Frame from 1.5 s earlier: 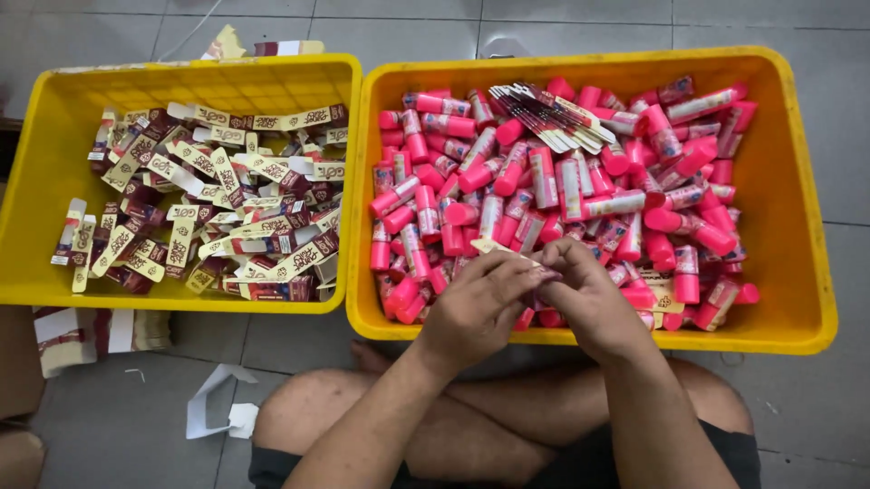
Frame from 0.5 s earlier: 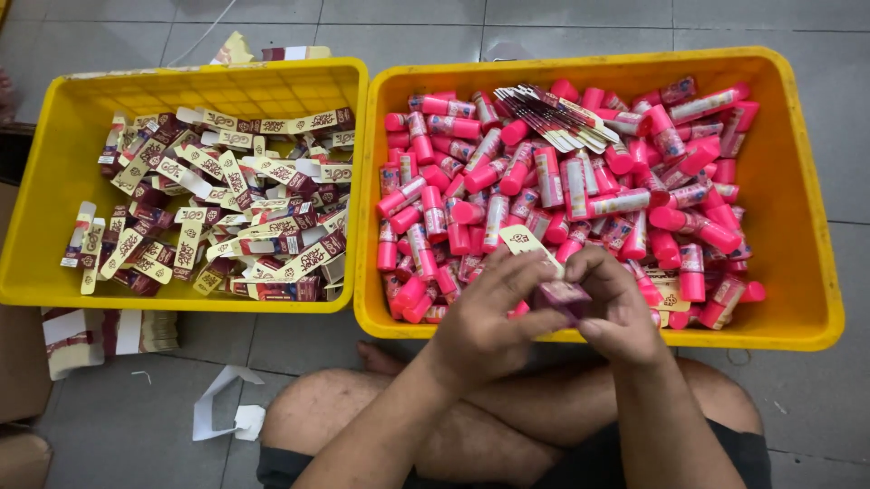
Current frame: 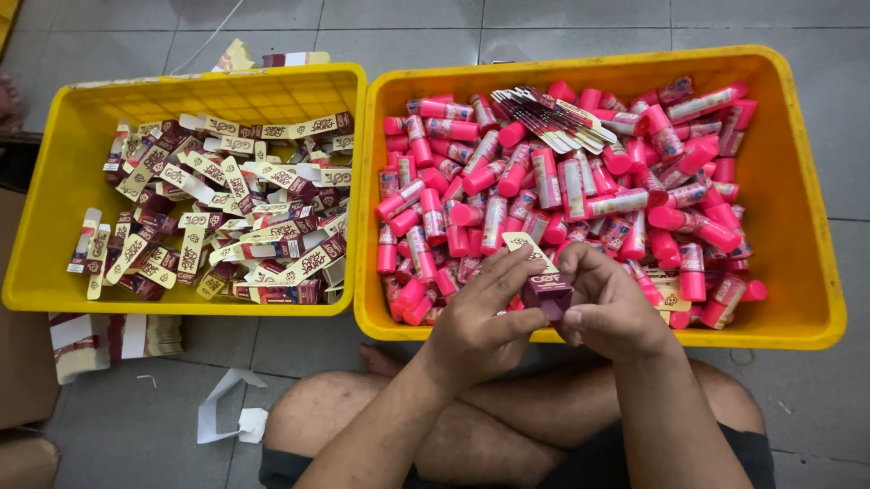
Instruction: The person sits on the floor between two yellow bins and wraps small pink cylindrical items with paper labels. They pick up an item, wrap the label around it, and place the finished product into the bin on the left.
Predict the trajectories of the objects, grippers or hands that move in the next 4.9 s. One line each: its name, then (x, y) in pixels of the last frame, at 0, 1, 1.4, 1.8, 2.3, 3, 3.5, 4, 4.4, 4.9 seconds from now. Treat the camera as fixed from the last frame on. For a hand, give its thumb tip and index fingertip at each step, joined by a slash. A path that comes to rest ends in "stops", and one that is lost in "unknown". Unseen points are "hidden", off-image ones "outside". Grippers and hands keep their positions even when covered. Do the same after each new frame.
cream and maroon paper carton: (540, 276) (493, 266) (357, 240) (279, 225) stops
cream and maroon paper carton: hidden hidden hidden (575, 131) (588, 154) (518, 270) (522, 275) (543, 293) (555, 304) (553, 284)
left hand: (541, 305)/(552, 319) (478, 298)/(486, 261) (346, 223)/(308, 185) (408, 226)/(405, 206) (488, 280)/(478, 233) (539, 323)/(513, 238) (547, 328)/(520, 238) (544, 322)/(545, 250) (545, 324)/(554, 277) (549, 328)/(543, 261)
right hand: (572, 316)/(572, 272) (546, 319)/(550, 275) (574, 122)/(580, 97) (593, 117)/(597, 117) (614, 154)/(602, 158) (512, 339)/(513, 264) (522, 342)/(526, 265) (567, 302)/(545, 277) (558, 309)/(549, 297) (552, 304)/(558, 260)

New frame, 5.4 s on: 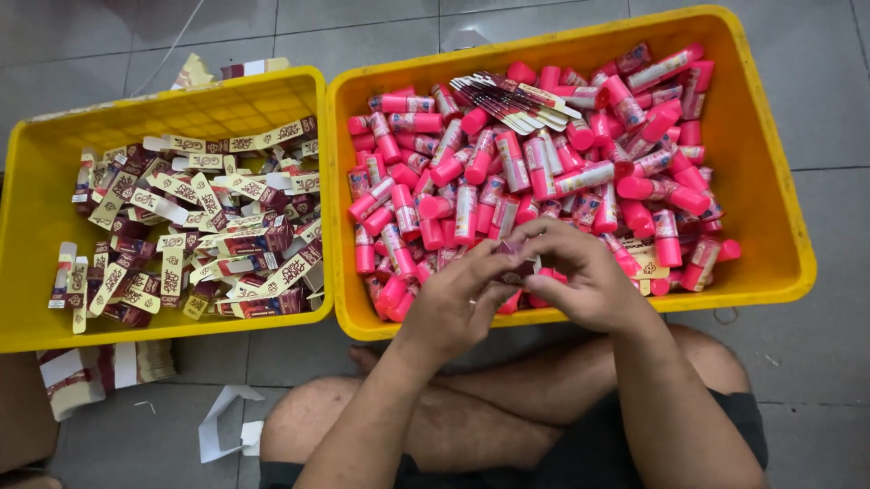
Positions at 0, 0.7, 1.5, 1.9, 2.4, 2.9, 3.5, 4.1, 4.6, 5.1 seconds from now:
cream and maroon paper carton: (514, 264) (497, 252) (511, 269) (501, 264) (387, 242) (296, 226) stops
cream and maroon paper carton: hidden hidden hidden hidden (528, 90) (519, 157) (469, 266) (516, 268) (531, 278) (520, 282)
left hand: (516, 289)/(519, 263) (497, 269)/(496, 261) (510, 286)/(511, 275) (502, 279)/(494, 266) (316, 226)/(273, 189) (436, 282)/(410, 201) (506, 296)/(494, 267) (509, 301)/(504, 249) (523, 299)/(518, 284) (523, 291)/(533, 293)
right hand: (520, 279)/(511, 266) (505, 267)/(507, 259) (546, 302)/(528, 244) (555, 309)/(521, 236) (530, 95)/(532, 71) (564, 160)/(542, 173) (489, 322)/(485, 260) (519, 306)/(526, 232) (545, 308)/(532, 251) (538, 292)/(544, 268)

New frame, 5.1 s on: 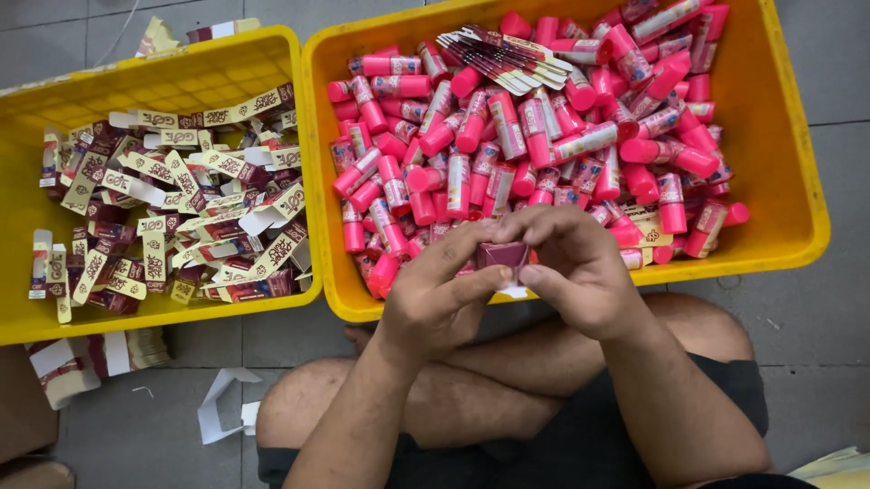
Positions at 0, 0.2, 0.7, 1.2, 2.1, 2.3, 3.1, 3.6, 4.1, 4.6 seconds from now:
cream and maroon paper carton: (503, 261) (490, 253) (479, 230) (497, 243) hidden hidden (285, 250) stops
cream and maroon paper carton: hidden hidden hidden hidden (506, 67) (496, 69) (479, 256) (530, 234) (549, 252) (534, 253)
left hand: (506, 271)/(516, 272) (494, 260)/(500, 258) (492, 251)/(507, 242) (500, 263)/(507, 259) (309, 217)/(265, 177) (321, 206)/(290, 169) (507, 310)/(493, 215) (510, 272)/(499, 217) (536, 293)/(531, 227) (528, 289)/(520, 235)
right hand: (523, 271)/(528, 245) (513, 269)/(521, 259) (504, 262)/(524, 229) (527, 285)/(525, 228) (519, 74)/(520, 51) (519, 72)/(521, 72) (498, 254)/(484, 217) (517, 260)/(522, 201) (520, 294)/(542, 224) (530, 283)/(532, 248)

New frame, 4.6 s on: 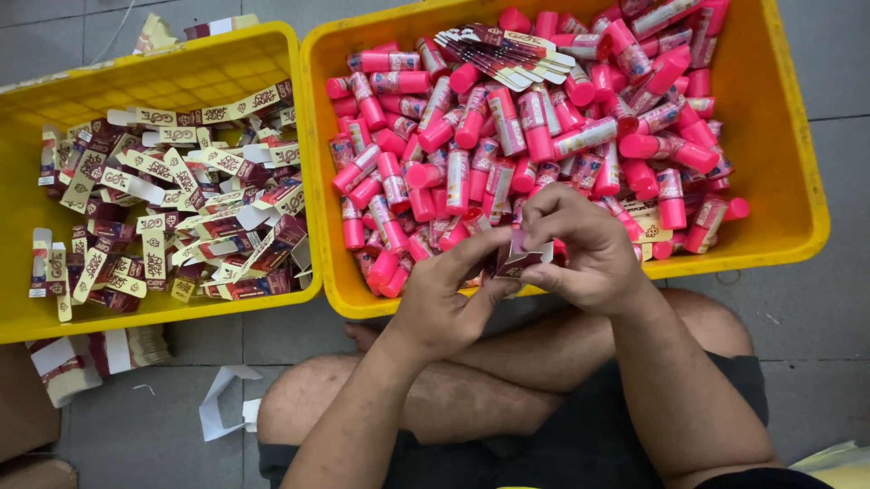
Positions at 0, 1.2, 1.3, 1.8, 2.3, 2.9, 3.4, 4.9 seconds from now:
cream and maroon paper carton: (519, 253) (478, 223) (487, 225) (500, 241) (492, 236) (158, 200) (186, 183) (186, 183)
cream and maroon paper carton: hidden hidden hidden hidden hidden (487, 56) (502, 204) (514, 257)
left hand: (518, 286)/(510, 231) (492, 244)/(510, 230) (502, 252)/(521, 244) (510, 264)/(511, 253) (495, 257)/(495, 245) (270, 206)/(214, 167) (475, 285)/(446, 184) (517, 271)/(524, 268)
right hand: (520, 280)/(523, 245) (500, 255)/(506, 224) (510, 261)/(513, 221) (535, 287)/(531, 225) (536, 280)/(522, 215) (494, 68)/(494, 63) (530, 176)/(522, 207) (551, 254)/(527, 244)

